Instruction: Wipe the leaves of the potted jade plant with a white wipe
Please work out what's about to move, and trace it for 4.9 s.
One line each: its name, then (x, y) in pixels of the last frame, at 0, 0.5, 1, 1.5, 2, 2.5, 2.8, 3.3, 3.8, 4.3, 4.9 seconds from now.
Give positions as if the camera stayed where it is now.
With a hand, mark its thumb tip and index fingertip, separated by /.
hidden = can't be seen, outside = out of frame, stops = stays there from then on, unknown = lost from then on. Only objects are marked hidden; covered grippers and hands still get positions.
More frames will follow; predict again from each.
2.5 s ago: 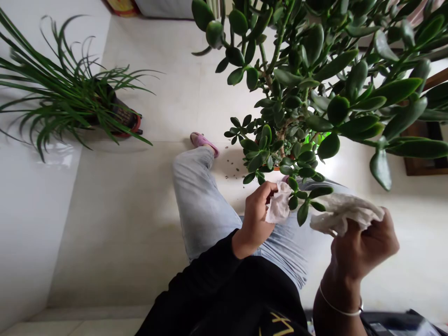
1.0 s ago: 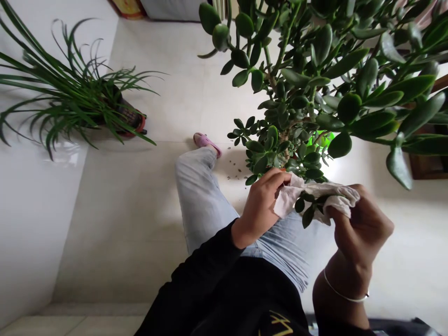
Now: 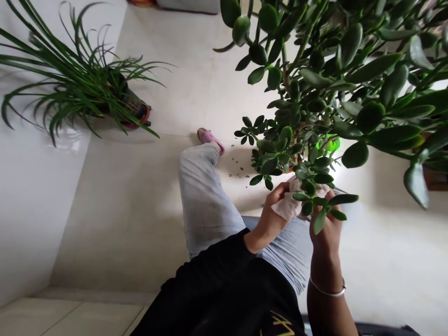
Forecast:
left hand: (308, 194)/(299, 191) (309, 197)/(296, 195) (311, 204)/(294, 202) (310, 202)/(291, 203) (291, 196)/(284, 188) (297, 181)/(291, 176) (297, 182)/(289, 175) (294, 185)/(291, 179) (296, 186)/(292, 178) (299, 187)/(297, 176) (297, 185)/(296, 181)

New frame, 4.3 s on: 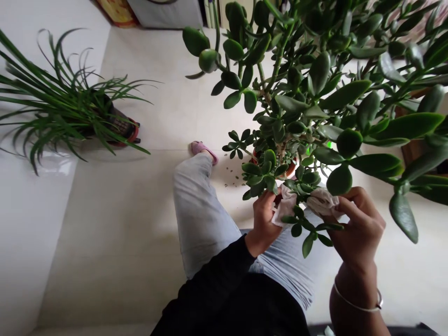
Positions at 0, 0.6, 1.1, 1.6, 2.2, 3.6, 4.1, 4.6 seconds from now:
left hand: (294, 203)/(290, 192) (291, 201)/(290, 197) (297, 204)/(289, 195) (295, 203)/(289, 202) (290, 203)/(290, 197) (292, 201)/(289, 195) (294, 202)/(288, 193) (299, 209)/(289, 198)
right hand: (320, 202)/(318, 202) (343, 202)/(353, 201) (373, 219)/(355, 212) (320, 204)/(315, 187) (316, 197)/(294, 182) (308, 204)/(290, 192) unknown

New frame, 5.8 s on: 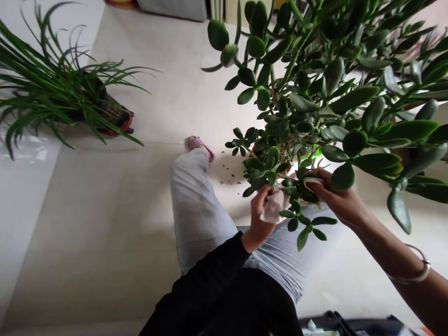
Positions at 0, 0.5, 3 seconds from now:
left hand: (283, 195)/(282, 192) (276, 186)/(279, 184) (298, 192)/(291, 179)
right hand: (303, 182)/(306, 182) (327, 168)/(315, 169) (297, 182)/(292, 170)

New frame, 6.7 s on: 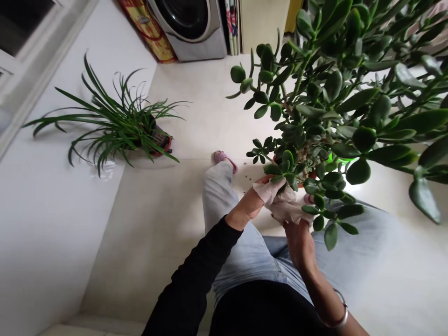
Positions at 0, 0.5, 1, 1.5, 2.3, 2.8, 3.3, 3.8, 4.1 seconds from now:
left hand: (289, 179)/(288, 181) (283, 185)/(281, 187) unknown

